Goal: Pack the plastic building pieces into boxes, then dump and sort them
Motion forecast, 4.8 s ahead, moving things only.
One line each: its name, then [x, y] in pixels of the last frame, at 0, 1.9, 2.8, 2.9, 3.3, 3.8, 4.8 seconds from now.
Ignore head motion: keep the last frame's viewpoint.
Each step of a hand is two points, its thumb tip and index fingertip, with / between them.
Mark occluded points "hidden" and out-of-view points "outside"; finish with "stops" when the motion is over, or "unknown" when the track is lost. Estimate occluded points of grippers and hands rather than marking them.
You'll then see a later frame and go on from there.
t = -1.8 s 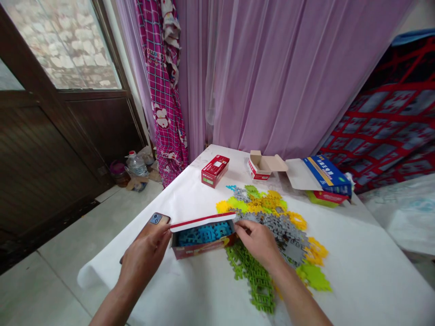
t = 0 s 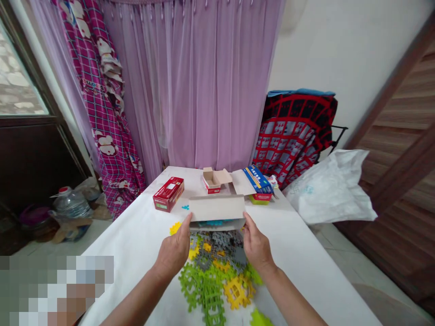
red cardboard box with yellow ring logo: [217, 214] [211, 175] [219, 173] stops
red cardboard box with white label: [169, 194] [169, 194] [169, 194] [169, 194] [167, 192] [152, 233] [138, 256]
bunch of blue plastic building pieces: [215, 223] [219, 263] stops
left hand: [185, 232]/[189, 213] [158, 224]/[154, 219] [167, 214]/[147, 208] [169, 208]/[147, 203] [170, 202]/[147, 198] [152, 256]/[118, 247] [111, 286]/[114, 278]
right hand: [245, 227]/[241, 209] [226, 171]/[230, 170] [229, 175]/[235, 174] [235, 184]/[238, 182] [257, 222]/[253, 223] [213, 219]/[208, 221] [173, 229]/[173, 233]

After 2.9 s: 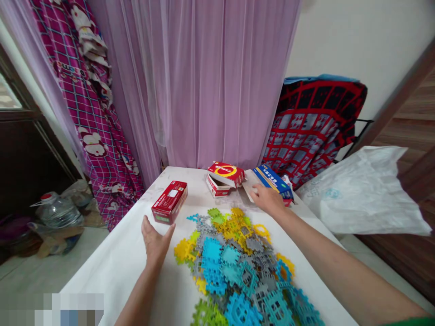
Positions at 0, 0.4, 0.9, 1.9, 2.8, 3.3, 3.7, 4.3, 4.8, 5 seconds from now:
red cardboard box with white label: [170, 201] [169, 202] [153, 260] [139, 297] [140, 294] [145, 292] [142, 291] [145, 305] [142, 303] [147, 306]
left hand: [172, 223]/[144, 216] [172, 215]/[144, 211] [153, 297]/[105, 288] outside outside outside outside/[96, 324] outside outside outside
right hand: [251, 191]/[253, 188] [284, 241]/[277, 241] [234, 246]/[227, 246] [180, 258]/[179, 261] [180, 255]/[178, 252] [179, 280]/[166, 263] [177, 269]/[171, 267] [177, 270]/[175, 273] [174, 276]/[172, 279] [181, 275]/[178, 278]

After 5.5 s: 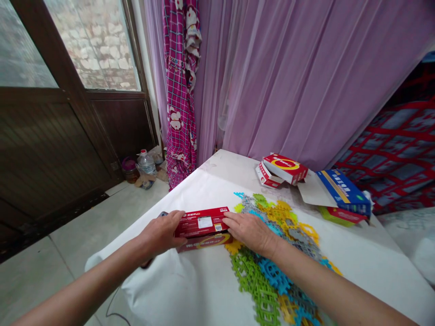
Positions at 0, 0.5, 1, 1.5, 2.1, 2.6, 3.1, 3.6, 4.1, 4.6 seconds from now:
left hand: [181, 238]/[184, 218] [177, 239]/[180, 218] [178, 239]/[181, 219] [180, 237]/[184, 219] [182, 237]/[187, 221] [184, 235]/[188, 219] [184, 237]/[186, 216] [180, 230]/[181, 218] [176, 201]/[177, 202] [182, 209]/[182, 199]
right hand: [230, 226]/[223, 221] [229, 231]/[217, 214] [229, 231]/[221, 218] [229, 224]/[226, 222] [230, 225]/[225, 211] [235, 225]/[231, 216] [235, 231]/[231, 219] [240, 220]/[236, 210] [236, 196]/[232, 197] [232, 187]/[231, 190]

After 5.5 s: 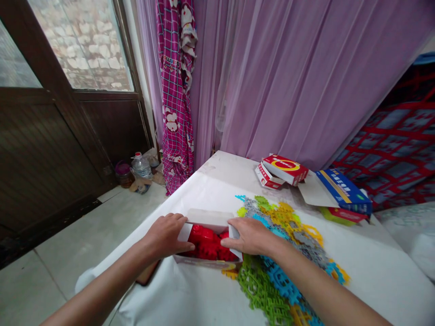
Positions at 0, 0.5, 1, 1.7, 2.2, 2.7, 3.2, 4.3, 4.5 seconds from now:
red cardboard box with white label: [208, 244] [207, 248] [207, 250] [208, 251] [261, 215] [300, 219] [294, 215] [304, 225] [300, 221]
bunch of red plastic building pieces: [208, 244] [206, 244] [205, 244] [204, 240] [250, 214] [283, 223] [278, 227] [277, 233] [277, 233]
left hand: [188, 246]/[188, 225] [170, 239]/[183, 224] [170, 240]/[183, 223] [181, 231]/[183, 226] [223, 210]/[227, 196] [260, 223]/[268, 208] [265, 202]/[258, 196] [267, 227]/[261, 215] [264, 225]/[258, 207]
right hand: [223, 240]/[229, 233] [247, 237]/[231, 225] [245, 236]/[235, 236] [240, 232]/[230, 233] [295, 218]/[280, 205] [338, 245]/[324, 230] [326, 211]/[322, 226] [337, 249]/[335, 245] [339, 249]/[337, 245]

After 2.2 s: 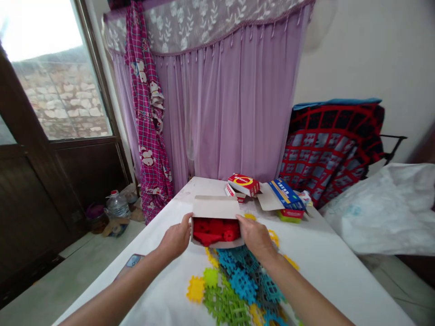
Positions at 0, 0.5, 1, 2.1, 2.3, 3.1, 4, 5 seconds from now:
red cardboard box with white label: [216, 226] [248, 224] [245, 222] [248, 228] [243, 225] [235, 198] hidden [203, 188]
bunch of red plastic building pieces: [216, 230] [246, 233] [243, 238] [244, 243] [244, 243] [244, 243] [244, 243] [239, 250]
pile of multicolored plastic building pieces: [241, 281] [241, 281] [241, 281] [241, 281] [241, 281] [241, 281] [241, 281] [245, 255]
left hand: [187, 229]/[192, 216] [222, 235]/[228, 221] [225, 215]/[221, 212] [223, 236]/[220, 227] [220, 235]/[217, 220] [221, 203]/[217, 200] unknown
right hand: [244, 223]/[234, 216] [278, 239]/[270, 230] [267, 213]/[269, 227] [274, 242]/[276, 240] [274, 241]/[274, 239] [264, 206]/[258, 195] [258, 220]/[253, 214] [238, 230]/[234, 224]

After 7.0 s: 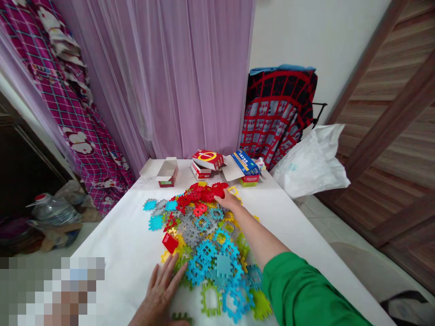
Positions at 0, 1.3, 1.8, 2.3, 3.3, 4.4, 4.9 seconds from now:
pile of multicolored plastic building pieces: [206, 243] [199, 226] [195, 219] [203, 230] [204, 236] [197, 221] [193, 210]
left hand: outside/[182, 265] [181, 227]/[184, 217] [159, 218]/[158, 209] [158, 250]/[158, 227] [178, 304]/[181, 253] [212, 301]/[212, 256] [190, 248]/[191, 235]
right hand: [214, 196]/[222, 189] [210, 200]/[211, 193] [177, 192]/[181, 185] [218, 207]/[215, 198] [230, 248]/[226, 222] [241, 324]/[229, 264] [221, 229]/[222, 222]

